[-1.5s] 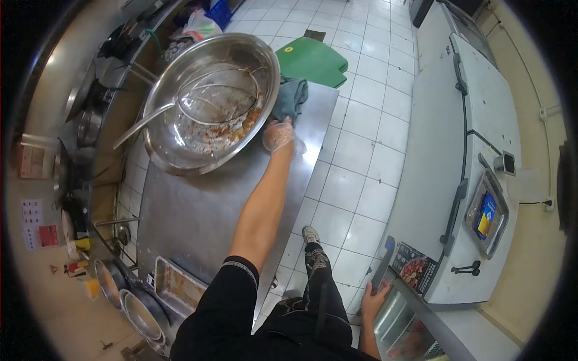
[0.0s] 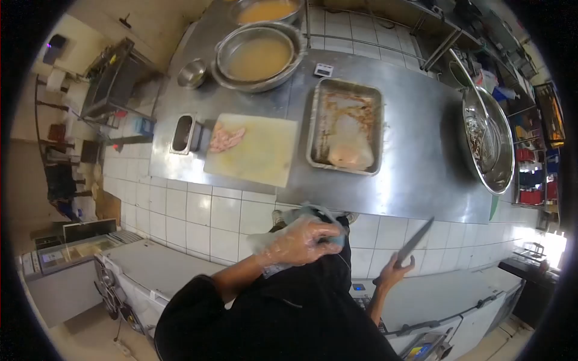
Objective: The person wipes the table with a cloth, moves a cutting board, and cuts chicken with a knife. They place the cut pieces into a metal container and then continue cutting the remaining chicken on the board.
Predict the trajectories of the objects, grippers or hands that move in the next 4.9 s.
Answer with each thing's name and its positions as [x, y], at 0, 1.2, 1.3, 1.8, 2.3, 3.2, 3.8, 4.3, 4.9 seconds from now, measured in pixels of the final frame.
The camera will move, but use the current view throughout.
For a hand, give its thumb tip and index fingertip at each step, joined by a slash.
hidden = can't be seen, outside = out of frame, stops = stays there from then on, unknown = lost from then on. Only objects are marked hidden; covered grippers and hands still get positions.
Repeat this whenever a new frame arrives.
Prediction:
large kitchen knife: [412, 245] [380, 177] stops
blue-grey cloth: [303, 233] [197, 200] [194, 202] [168, 195] [143, 175] [226, 151] [233, 144] [254, 138] [253, 120]
pale yellow cutting board: [252, 149] [250, 144] [250, 143] [238, 139] [239, 143] [268, 153] [267, 166] [297, 166] [290, 159]
left hand: [340, 247]/[337, 235] [200, 217]/[197, 222] [198, 215]/[196, 220] [175, 200]/[175, 203] [138, 166]/[143, 169] [209, 174]/[206, 175] [226, 139]/[219, 129] [248, 120]/[247, 113] [234, 136]/[221, 129]
right hand: [396, 254]/[410, 255] [290, 171]/[290, 174] [289, 170]/[288, 173] [280, 166]/[280, 160] [286, 175]/[285, 168] [319, 197]/[320, 187] [319, 224]/[320, 212] [336, 246]/[342, 233] [329, 231]/[332, 219]

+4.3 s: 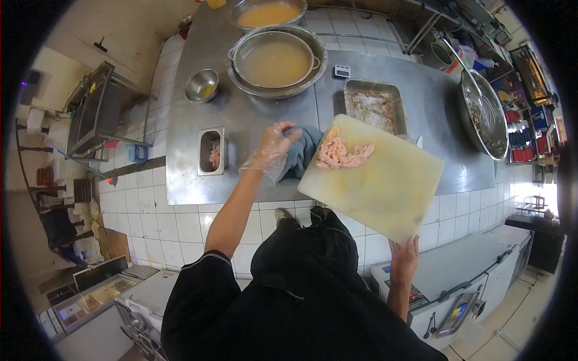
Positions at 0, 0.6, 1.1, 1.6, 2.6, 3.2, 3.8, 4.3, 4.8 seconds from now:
large kitchen knife: [420, 143] [420, 143] [420, 143] [420, 143] [419, 154] [412, 182] [416, 189] [400, 190] [415, 195]
blue-grey cloth: [301, 151] [282, 131] [295, 112] stops
pale yellow cutting board: [373, 176] [360, 169] [300, 156] [286, 154] [287, 153] [288, 157] [293, 151] stops
left hand: [300, 134]/[292, 126] [265, 151]/[249, 145] [248, 184]/[249, 183] [252, 189]/[245, 186] [322, 157]/[318, 145] [242, 184]/[246, 187] [246, 174]/[240, 171] [284, 137]/[275, 143] [283, 131]/[282, 136]
right hand: [412, 237]/[410, 225] [402, 226]/[398, 216] [350, 192]/[344, 185] [344, 179]/[349, 172] [400, 181]/[416, 175] [408, 199]/[419, 203] [393, 213]/[394, 212] [379, 216]/[380, 217] [389, 219]/[389, 220]

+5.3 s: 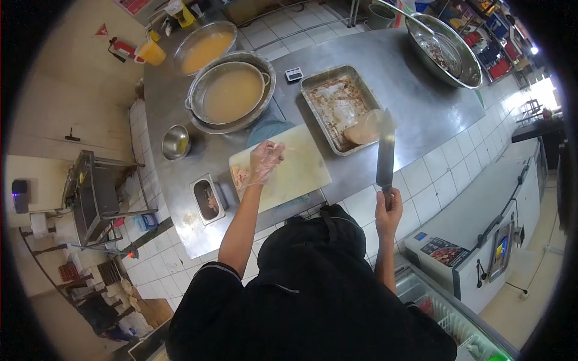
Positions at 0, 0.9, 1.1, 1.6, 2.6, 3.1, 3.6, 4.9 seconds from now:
large kitchen knife: [386, 160] [387, 164] [385, 160] [384, 166] [388, 164] [388, 165] [388, 164] [311, 167]
raw chicken strip: [278, 149] [292, 162] [293, 161] [294, 164] [293, 163] [293, 163] [277, 151] [292, 167]
left hand: [283, 145]/[280, 148] [299, 173]/[279, 146] [297, 164]/[284, 149] [297, 164]/[293, 173] [293, 176]/[291, 169] [286, 174]/[288, 168] [283, 148]/[280, 151] [289, 165]/[287, 167]
right hand: [379, 192]/[382, 192] [380, 190]/[377, 191] [379, 187]/[374, 187] [376, 195]/[374, 195] [375, 190]/[374, 198] [375, 191]/[374, 197] [378, 191]/[376, 193] [319, 184]/[322, 182]

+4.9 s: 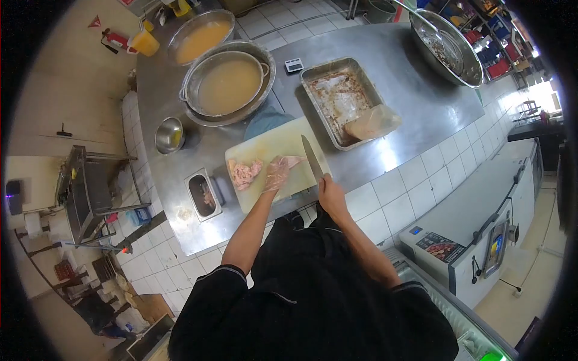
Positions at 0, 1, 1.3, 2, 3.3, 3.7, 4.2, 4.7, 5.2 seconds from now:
large kitchen knife: [313, 162] [295, 145] [293, 143] [299, 161] [297, 169] [287, 147] [296, 174] [292, 157] [275, 145]
raw chicken strip: [292, 162] [286, 166] [284, 167] [284, 164] [285, 163] [282, 166] [282, 165] [277, 166] [270, 169]
left hand: [289, 159]/[286, 161] [289, 169]/[289, 166] [289, 168]/[288, 165] [281, 173]/[282, 169] [280, 171]/[278, 168] [279, 171]/[279, 167] [280, 169]/[279, 167] [274, 176]/[273, 171] [273, 176]/[273, 168]
right hand: [321, 180]/[323, 178] [300, 166]/[304, 164] [298, 164]/[300, 160] [302, 185]/[305, 183] [303, 191]/[306, 188] [292, 168]/[296, 164] [300, 199]/[304, 195] [294, 177]/[299, 175] [281, 166]/[284, 162]

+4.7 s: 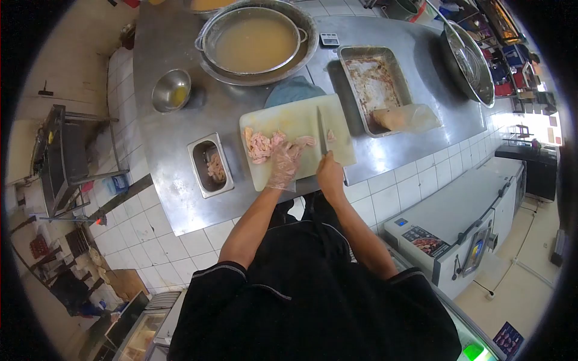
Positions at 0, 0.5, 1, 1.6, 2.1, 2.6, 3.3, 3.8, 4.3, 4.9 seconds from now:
large kitchen knife: [322, 134] [303, 118] [312, 161] [333, 135] [326, 123] [333, 140] [357, 149] [327, 143] [309, 119] [318, 157]
raw chicken strip: [304, 142] [295, 144] [303, 151] [308, 145] [306, 144] [299, 146] [322, 139] [313, 143] [304, 145] [308, 146]
left hand: [299, 152]/[300, 147] [297, 152]/[299, 144] [300, 151]/[300, 146] [299, 149]/[299, 145] [297, 147]/[296, 143] [290, 154]/[290, 149] [316, 142]/[316, 139] [307, 148]/[307, 142] [309, 148]/[311, 143] [311, 145]/[311, 143]
right hand: [322, 157]/[326, 155] [306, 142]/[309, 138] [313, 189]/[317, 186] [334, 158]/[338, 157] [326, 147]/[329, 146] [335, 162]/[338, 162] [352, 172]/[352, 176] [329, 165]/[332, 167] [314, 141]/[316, 138] [320, 185]/[323, 183]

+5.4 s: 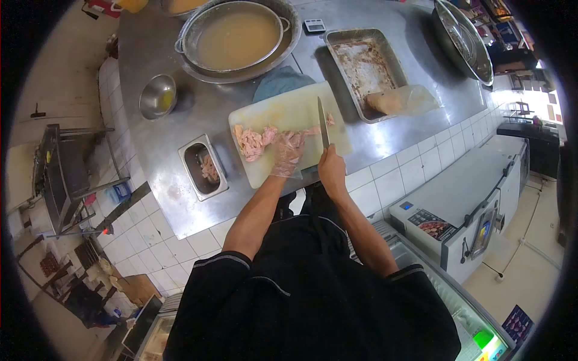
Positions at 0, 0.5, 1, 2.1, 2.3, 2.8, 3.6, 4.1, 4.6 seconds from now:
large kitchen knife: [323, 126] [306, 113] [313, 140] [288, 111] [291, 121] [292, 118] [334, 134] [347, 141] [338, 143]
raw chicken strip: [306, 133] [300, 137] [302, 134] [287, 138] [290, 139] [289, 139] [284, 135] [291, 135] [311, 138]
left hand: [304, 136]/[303, 133] [304, 138]/[303, 133] [305, 135]/[306, 130] [290, 141]/[288, 139] [290, 140]/[288, 138] [292, 139]/[289, 139] [286, 140]/[280, 134] [299, 136]/[294, 135] [316, 142]/[309, 142]
right hand: [324, 155]/[328, 152] [310, 141]/[315, 136] [318, 167]/[322, 165] [297, 138]/[300, 131] [301, 151]/[304, 146] [302, 145]/[304, 142] [332, 157]/[334, 161] [343, 162]/[343, 165] [337, 166]/[339, 169]

